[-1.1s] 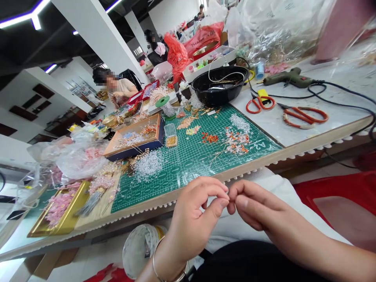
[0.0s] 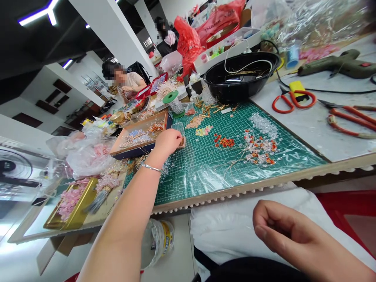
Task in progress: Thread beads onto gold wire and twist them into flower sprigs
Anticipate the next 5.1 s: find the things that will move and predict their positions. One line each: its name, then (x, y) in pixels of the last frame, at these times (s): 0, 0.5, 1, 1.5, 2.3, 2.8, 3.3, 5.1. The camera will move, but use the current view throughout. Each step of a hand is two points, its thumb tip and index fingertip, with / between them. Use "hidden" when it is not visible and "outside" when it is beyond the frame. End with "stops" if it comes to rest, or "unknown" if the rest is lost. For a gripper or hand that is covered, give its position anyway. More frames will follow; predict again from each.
gold wire sprig with orange and clear beads: hidden hidden outside outside outside (263, 246) (238, 248) (254, 271)
left hand: (184, 140)/(181, 140) (207, 158)/(206, 161) (273, 271)/(260, 256) (279, 277)/(264, 260) (253, 258)/(264, 267) (295, 273)/(293, 259) (252, 256)/(254, 249) outside/(263, 271)
right hand: (244, 229)/(270, 241) (255, 225)/(283, 249) (267, 270)/outside (269, 272)/outside (270, 271)/(272, 281) unknown

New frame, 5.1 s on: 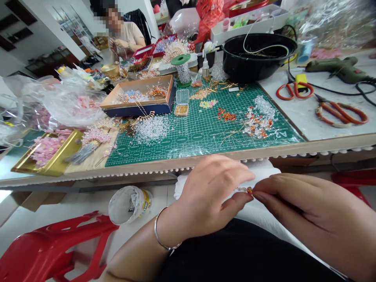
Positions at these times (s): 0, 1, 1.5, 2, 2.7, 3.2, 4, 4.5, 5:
gold wire sprig with orange and clear beads: (246, 190) (254, 192) (255, 192) (255, 191) (259, 192) (258, 192) (258, 190) (254, 184) (244, 166)
left hand: (255, 201)/(260, 181) (266, 200)/(247, 200) (266, 203)/(250, 205) (259, 202)/(251, 203) (261, 202)/(255, 205) (263, 202)/(255, 203) (264, 199)/(259, 205) (258, 191)/(254, 195) (256, 172)/(259, 176)
right hand: (256, 193)/(256, 201) (272, 196)/(267, 203) (269, 193)/(264, 191) unknown

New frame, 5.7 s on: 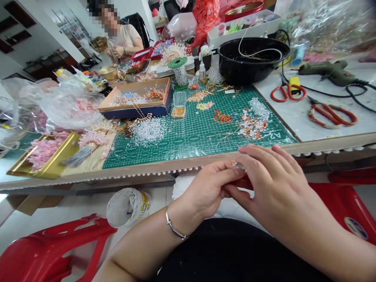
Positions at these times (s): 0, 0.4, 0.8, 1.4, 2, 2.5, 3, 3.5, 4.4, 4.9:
gold wire sprig with orange and clear beads: (236, 166) (235, 164) (233, 162) (243, 173) (248, 184) (247, 186) (225, 160) (218, 154) (210, 145) (229, 162)
left hand: (251, 168)/(248, 178) (247, 166)/(242, 176) (243, 164)/(237, 172) (251, 178)/(241, 184) (258, 191)/(249, 197) (260, 196)/(250, 200) (234, 161)/(233, 172) (226, 156)/(230, 166) (217, 145)/(219, 151) (239, 167)/(237, 175)
right hand: (233, 178)/(236, 162) (237, 179)/(240, 174) (244, 181)/(239, 181) (269, 168)/(255, 158) (253, 177)/(255, 189) (253, 180)/(255, 194) (242, 185)/(250, 189) (239, 197)/(225, 199) (242, 205)/(226, 199) (230, 184)/(231, 188)

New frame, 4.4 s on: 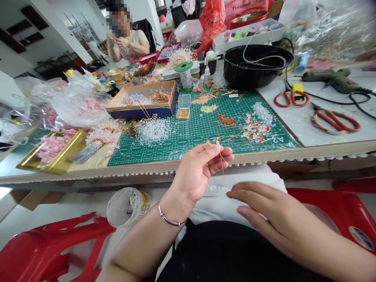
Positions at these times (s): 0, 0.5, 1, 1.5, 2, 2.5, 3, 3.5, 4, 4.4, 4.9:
gold wire sprig with orange and clear beads: (215, 145) (233, 162) (243, 192) (247, 181) (246, 183) (247, 191) (247, 177) (254, 187) (251, 194) (250, 180) (248, 171)
left hand: (221, 145)/(223, 151) (243, 166)/(240, 174) (247, 205)/(240, 208) (251, 191)/(241, 190) (251, 195)/(244, 193) (240, 204)/(241, 203) (243, 182)/(235, 181) (252, 194)/(246, 195) (245, 187)/(250, 196) (244, 173)/(239, 180) (245, 189)/(250, 192)
right hand: (244, 204)/(229, 198) (233, 183)/(234, 188) (241, 198)/(243, 206) (250, 186)/(249, 191) (251, 191)/(250, 194) (247, 198)/(246, 204) (253, 183)/(251, 187) (257, 193)/(253, 195) (252, 200)/(250, 207) (248, 182)/(257, 196) (254, 175)/(261, 187)

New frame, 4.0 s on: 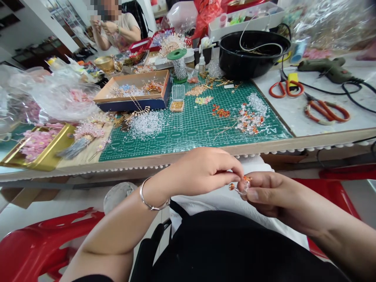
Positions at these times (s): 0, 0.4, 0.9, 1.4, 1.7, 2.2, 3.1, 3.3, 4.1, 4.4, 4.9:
gold wire sprig with orange and clear beads: (242, 185) (242, 171) (241, 162) (237, 169) (242, 170) (240, 167) (257, 200) (248, 184) (239, 169) (248, 188) (234, 155)
left hand: (236, 178)/(241, 186) (236, 164)/(231, 171) (236, 180)/(241, 183) (250, 180)/(239, 174) (253, 179)/(242, 180) (245, 172)/(237, 176) (265, 209)/(254, 211) (252, 186)/(244, 193) (243, 172)/(237, 183) (251, 193)/(244, 196) (234, 158)/(234, 167)
right hand: (243, 190)/(241, 197) (240, 173)/(248, 186) (246, 166)/(252, 177) (245, 171)/(243, 183) (250, 174)/(246, 179) (251, 174)/(254, 181) (249, 168)/(252, 178) unknown

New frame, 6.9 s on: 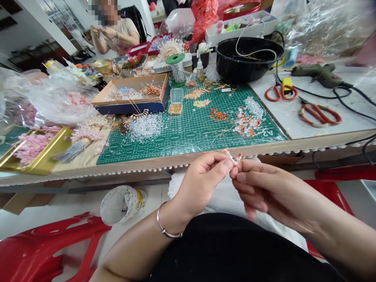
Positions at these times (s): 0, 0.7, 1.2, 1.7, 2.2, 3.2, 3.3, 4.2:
gold wire sprig with orange and clear beads: (234, 159) (235, 164) (235, 166) (233, 171) (229, 162) stops
left hand: (234, 162)/(231, 171) (235, 171)/(230, 171) (237, 169)/(237, 180) (244, 173)/(232, 179) (232, 156)/(235, 165) (231, 159)/(230, 166) (231, 158)/(231, 166) (230, 161)/(230, 163)
right hand: (232, 174)/(236, 180) (237, 166)/(236, 176) (244, 177)/(239, 175) (251, 180)/(236, 177) (236, 181)/(229, 181) (254, 185)/(240, 181) (249, 184)/(234, 178) unknown

